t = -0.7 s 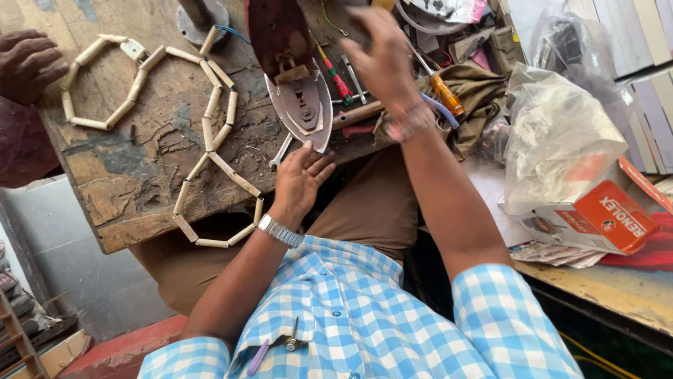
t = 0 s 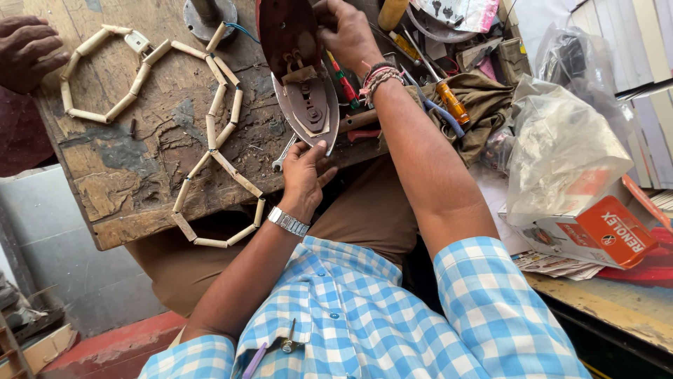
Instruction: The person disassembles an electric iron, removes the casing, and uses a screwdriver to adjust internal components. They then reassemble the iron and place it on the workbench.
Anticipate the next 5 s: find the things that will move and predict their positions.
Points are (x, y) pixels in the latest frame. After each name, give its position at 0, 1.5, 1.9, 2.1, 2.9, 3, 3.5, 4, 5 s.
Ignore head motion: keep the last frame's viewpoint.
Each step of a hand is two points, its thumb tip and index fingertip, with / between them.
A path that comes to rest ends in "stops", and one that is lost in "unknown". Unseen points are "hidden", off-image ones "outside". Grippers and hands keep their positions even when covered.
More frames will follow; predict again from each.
red electric iron with black handle: (301, 76) (296, 95) (264, 99) (260, 98) (259, 107) (258, 109) (262, 108) (269, 111) (281, 99)
power cord with cream tube beads: (211, 148) (211, 148) (211, 148) (211, 148) (211, 148) (211, 148) (132, 141) (136, 110) (112, 146)
ball-peen hammer with wooden handle: (361, 119) (352, 120) (350, 124) (381, 91) (400, 85) stops
left hand: (322, 142)/(316, 141) (313, 138)/(304, 130) (242, 141)/(235, 127) (232, 136)/(218, 119) (243, 158)/(216, 124) (237, 158)/(208, 124) (249, 157)/(231, 122) (215, 122)/(215, 103) (197, 137)/(186, 109)
right hand: (314, 27)/(308, 4) (352, 132)/(343, 116) (364, 128)/(355, 116) (394, 99)/(386, 89) (288, 95)/(262, 65) (290, 97)/(265, 72) (287, 105)/(276, 49) (299, 122)/(299, 63) (316, 148)/(327, 108)

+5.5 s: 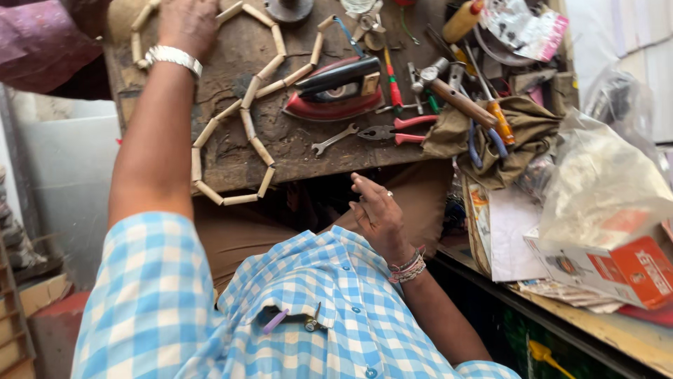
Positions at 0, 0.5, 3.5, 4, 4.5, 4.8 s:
power cord with cream tube beads: (248, 98) (248, 94) (434, 342) (421, 320) (404, 290) (390, 265)
right hand: (353, 204)/(357, 179) (336, 205)/(337, 173) outside unknown

